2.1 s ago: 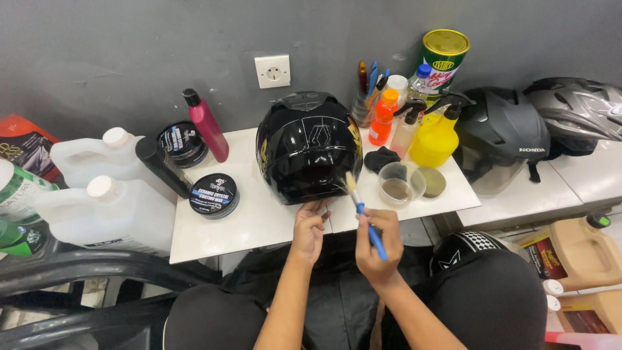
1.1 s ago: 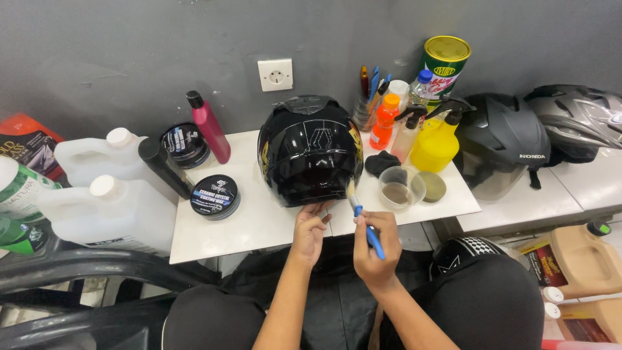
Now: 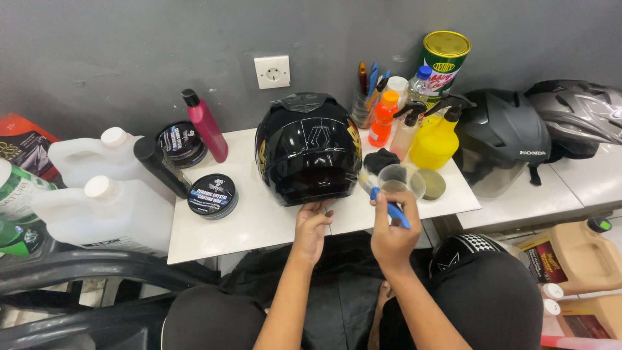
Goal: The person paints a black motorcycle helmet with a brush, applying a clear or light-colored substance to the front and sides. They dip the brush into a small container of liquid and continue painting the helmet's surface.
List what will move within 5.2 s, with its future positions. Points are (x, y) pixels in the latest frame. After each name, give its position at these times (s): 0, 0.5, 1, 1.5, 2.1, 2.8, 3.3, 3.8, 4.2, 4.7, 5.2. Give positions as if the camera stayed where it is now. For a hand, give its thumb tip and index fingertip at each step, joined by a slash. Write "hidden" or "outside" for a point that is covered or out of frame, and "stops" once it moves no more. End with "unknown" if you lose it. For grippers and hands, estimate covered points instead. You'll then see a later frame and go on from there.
glossy black helmet with gold lettering: (308, 149) (318, 147) (318, 148) (323, 146) (321, 135) (332, 119) stops
blue-handled paintbrush: (381, 197) (410, 111) (397, 94) (390, 107) (389, 109) (422, 161) (400, 168) (402, 168) (389, 170) (384, 172) (382, 176)
small clear plastic cup: (401, 182) (401, 182) (401, 182) (401, 182) (401, 182) (401, 182) (403, 188) (389, 188) (382, 189) (377, 192) (377, 192)
left hand: (333, 222)/(328, 189) (356, 186)/(340, 179) (308, 194)/(312, 186) (276, 178)/(290, 178) (262, 147)/(277, 160) (418, 211)/(387, 164) (419, 210)/(387, 169) (404, 211)/(374, 174) (397, 212)/(367, 171) (388, 217)/(366, 176) (387, 217)/(366, 176)
right hand: (383, 191)/(381, 201) (425, 107)/(405, 109) (400, 91)/(388, 99) (391, 107)/(381, 114) (389, 111)/(381, 116) (414, 149)/(411, 155) (393, 166)/(389, 172) (398, 164)/(395, 172) (385, 175)/(379, 176) (381, 178)/(375, 179) (380, 183)/(377, 183)

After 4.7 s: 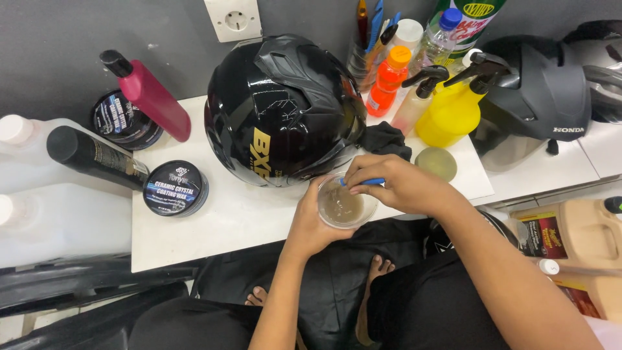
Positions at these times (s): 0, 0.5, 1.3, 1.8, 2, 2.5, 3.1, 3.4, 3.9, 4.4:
blue-handled paintbrush: (354, 183) (351, 186) (354, 171) (351, 173) (350, 172) (352, 179) (350, 183) (357, 177) (397, 156) (419, 138)
small clear plastic cup: (346, 202) (344, 202) (344, 201) (342, 201) (340, 201) (338, 203) (338, 204) (340, 200) (371, 196) (393, 166)
left hand: (357, 234)/(334, 177) (356, 233)/(334, 177) (357, 231)/(333, 177) (359, 231)/(333, 179) (355, 230)/(330, 178) (353, 233)/(330, 179) (356, 234)/(330, 177) (359, 230)/(331, 176) (385, 227)/(355, 172) (410, 200)/(366, 146)
right hand: (349, 191)/(342, 191) (348, 195)/(344, 195) (349, 159)/(348, 167) (345, 162)/(344, 166) (341, 168)/(341, 169) (347, 186)/(344, 187) (345, 191)/(345, 192) (354, 185)/(353, 186) (395, 146)/(396, 152) (415, 121)/(415, 125)

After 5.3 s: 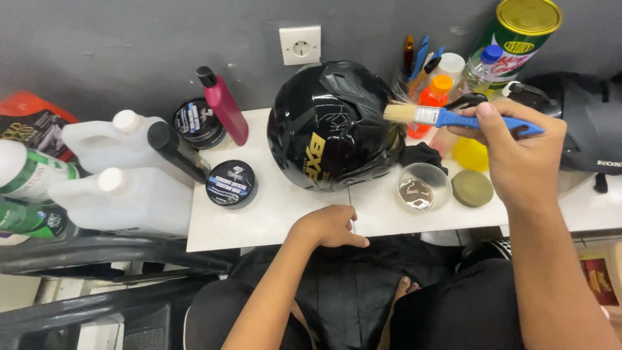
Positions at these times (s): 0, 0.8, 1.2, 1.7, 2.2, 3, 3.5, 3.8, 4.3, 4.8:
glossy black helmet with gold lettering: (335, 126) (335, 126) (335, 126) (335, 126) (335, 126) (335, 126) (335, 126) (335, 126) (335, 126) (325, 166)
blue-handled paintbrush: (459, 120) (426, 147) (436, 144) (415, 152) (363, 171) (397, 181) (400, 187) (405, 180) (417, 174) (390, 189)
left hand: (368, 244)/(354, 221) (284, 221)/(271, 218) (284, 225)/(271, 214) (272, 202)/(262, 184) (270, 201)/(257, 182) (272, 203)/(258, 182) (272, 199)/(258, 183) (261, 186)/(253, 180) (252, 170)/(252, 176) (249, 166)/(266, 177)
right hand: (479, 103)/(465, 115) (430, 133)/(419, 143) (445, 133)/(433, 144) (424, 142)/(412, 154) (359, 180)/(355, 181) (403, 183)/(395, 187) (398, 186)/(392, 192) (415, 179)/(403, 185) (424, 171)/(413, 176) (383, 186)/(379, 191)

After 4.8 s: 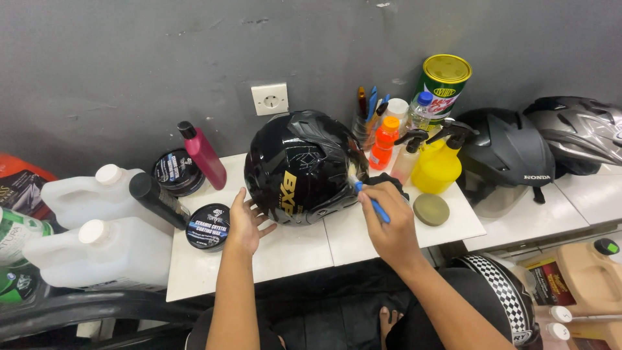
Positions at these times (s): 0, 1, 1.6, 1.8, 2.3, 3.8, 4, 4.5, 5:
blue-handled paintbrush: (365, 193) (374, 182) (354, 185) (381, 176) (360, 185) (361, 193) (382, 181) (344, 211) (347, 207)
right hand: (359, 192)/(357, 196) (379, 179)/(372, 187) (357, 187)/(353, 193) (386, 172)/(380, 179) (363, 185)/(357, 192) (361, 193)/(359, 201) (378, 178)/(376, 185) (338, 215)/(338, 220) (341, 210)/(340, 215)

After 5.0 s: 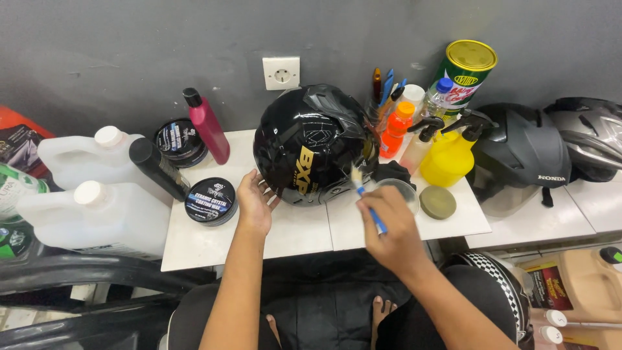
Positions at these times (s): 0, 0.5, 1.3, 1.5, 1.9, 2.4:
blue-handled paintbrush: (365, 198) (378, 190) (330, 197) (316, 219) (330, 187) (305, 214)
right hand: (359, 202)/(358, 206) (377, 188)/(375, 197) (326, 214)/(326, 214) (313, 239)/(313, 238) (328, 205)/(327, 204) (310, 231)/(308, 230)

